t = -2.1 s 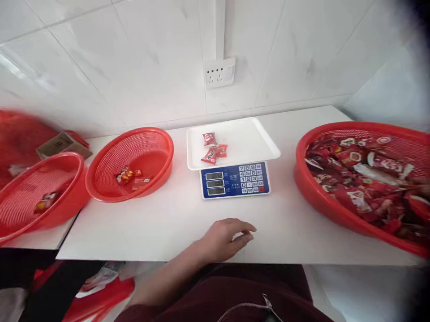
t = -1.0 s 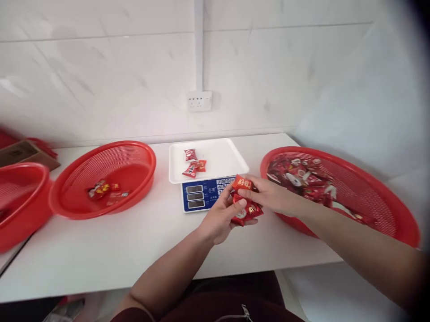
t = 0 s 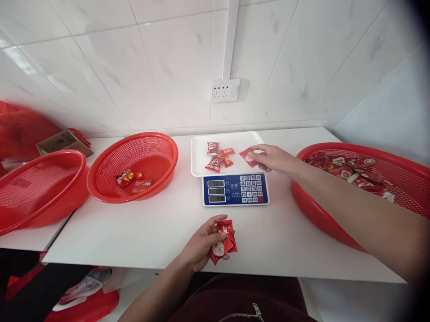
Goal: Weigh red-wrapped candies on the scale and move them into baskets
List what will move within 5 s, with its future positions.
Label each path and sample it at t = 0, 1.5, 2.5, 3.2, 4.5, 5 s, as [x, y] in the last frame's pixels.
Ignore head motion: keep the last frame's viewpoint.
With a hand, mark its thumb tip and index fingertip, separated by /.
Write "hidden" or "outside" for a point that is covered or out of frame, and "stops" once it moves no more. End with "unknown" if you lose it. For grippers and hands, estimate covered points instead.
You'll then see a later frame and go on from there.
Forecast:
red basket with small gold and red candies: [133, 166] [133, 166] [133, 166] [133, 166] [118, 149] [133, 141]
red plastic mesh basket: [39, 191] [39, 191] [39, 191] [39, 191] [39, 191] [27, 242]
red candy with white oval label: [218, 250] [228, 166] stops
red candy packet with cream lettering: [227, 234] [259, 230] [257, 238] [259, 239] [251, 236] [251, 236]
left hand: [228, 233]/[227, 217] [229, 151]/[223, 135] [253, 247]/[256, 233] [256, 244]/[257, 230] [129, 177]/[123, 168] [100, 184]/[79, 180]
right hand: [246, 153]/[247, 151] [264, 221]/[258, 224] [261, 232]/[258, 234] [258, 235]/[257, 237] [253, 231]/[250, 229] [252, 230]/[249, 228]

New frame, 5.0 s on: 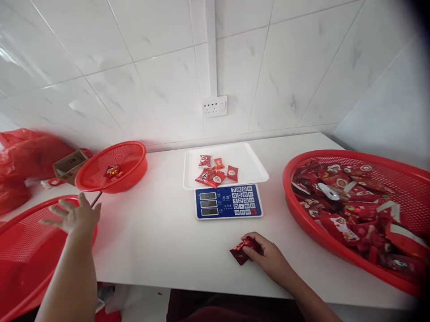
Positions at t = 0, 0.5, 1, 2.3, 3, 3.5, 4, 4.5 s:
red plastic mesh basket: [34, 255] [83, 248] [115, 236] [120, 237] stops
red candy with white lettering: [205, 160] [205, 160] [205, 160] [205, 160] [205, 160] [160, 220] stops
long red candy packet: [206, 177] [206, 177] [206, 177] [132, 214] [120, 218] stops
red candy packet with cream lettering: [242, 250] [241, 249] [241, 250] [241, 251] [241, 250] [240, 252] [242, 196] [232, 176]
left hand: [102, 199]/[84, 196] [150, 223]/[148, 205] [182, 222]/[186, 203] [149, 189]/[161, 178] [203, 163]/[209, 161] [178, 188]/[181, 175] [209, 176]/[216, 172] [162, 236]/[168, 216]
right hand: [243, 244]/[242, 242] [241, 245]/[240, 243] [241, 245]/[240, 243] [241, 247]/[239, 243] [243, 247]/[240, 244] [240, 246]/[239, 244] [231, 178]/[238, 186] [218, 168]/[222, 168]

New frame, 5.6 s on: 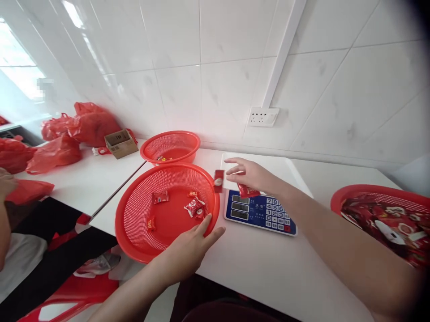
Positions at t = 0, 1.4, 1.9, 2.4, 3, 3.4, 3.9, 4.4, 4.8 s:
red plastic mesh basket: [168, 211] [154, 200] [162, 181] [170, 163] stops
square red candy with white circle: [219, 181] [190, 157] stops
red candy packet with cream lettering: [248, 190] [277, 184] [268, 179] stops
yellow and silver snack bar: hidden hidden hidden [428, 222] [368, 209] [353, 205] [400, 233] outside hidden
left hand: [199, 247]/[223, 230] [156, 161]/[147, 163] unknown
right hand: [228, 178]/[226, 164] [284, 195]/[283, 175] [323, 219]/[312, 194] [414, 229]/[401, 216] [366, 218]/[357, 220] [363, 209]/[337, 197] [380, 246]/[362, 217] [392, 308]/[369, 282] unknown

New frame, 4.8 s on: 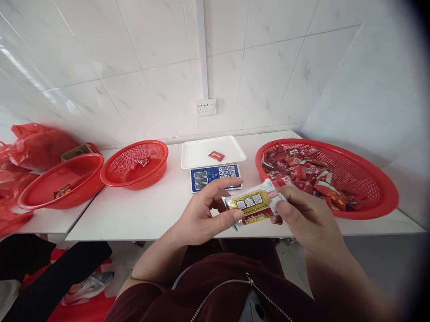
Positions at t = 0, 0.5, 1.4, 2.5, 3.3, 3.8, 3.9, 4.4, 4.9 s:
yellow and silver snack bar: [252, 204] [250, 203] [222, 171] [252, 178] [198, 153] stops
left hand: [242, 216]/[241, 182] [227, 201]/[229, 180] [206, 162]/[204, 153] [240, 166]/[233, 151] [200, 157]/[196, 150] [216, 159]/[217, 152] [216, 161]/[217, 154] [216, 165]/[219, 160] [216, 166]/[219, 161]
right hand: [275, 201]/[272, 215] [278, 205]/[268, 218] [234, 159]/[236, 171] [273, 168]/[271, 181] [295, 166]/[290, 162] [276, 162]/[273, 158] unknown

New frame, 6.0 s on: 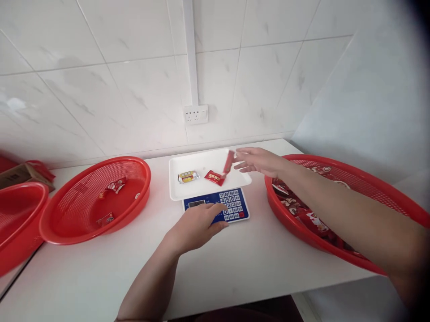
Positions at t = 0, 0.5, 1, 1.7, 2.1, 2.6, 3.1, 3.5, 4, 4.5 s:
red basket full of candies: [339, 207] [339, 207] [327, 194] [310, 178] stops
slim red and pink candy: [228, 162] [201, 170] stops
red and orange snack pouch: hidden hidden hidden hidden hidden [300, 170] [237, 194] [219, 188] [214, 185] [213, 185]
left hand: [228, 223]/[229, 210] [231, 252]/[235, 233] [245, 298]/[252, 266] [246, 273]/[256, 246] [242, 267]/[252, 240] [249, 238]/[251, 214] [231, 192]/[227, 186] [188, 182]/[185, 173] [189, 183]/[192, 179] [226, 255]/[227, 257]
right hand: [235, 157]/[232, 157] [231, 185]/[222, 175] unknown

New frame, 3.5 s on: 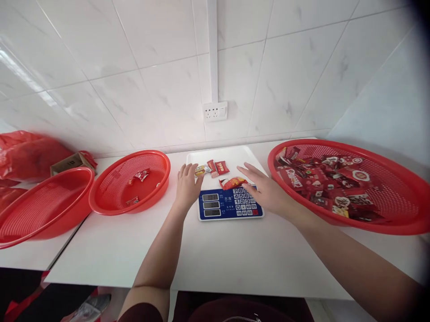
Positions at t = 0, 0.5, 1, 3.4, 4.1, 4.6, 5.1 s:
small red candy: hidden hidden hidden hidden hidden [288, 154] [228, 173]
left hand: [202, 175]/[200, 167] [204, 175]/[207, 172] [234, 244]/[236, 247] unknown
right hand: [246, 181]/[238, 167] [241, 192]/[234, 185] [263, 187]/[256, 178] unknown

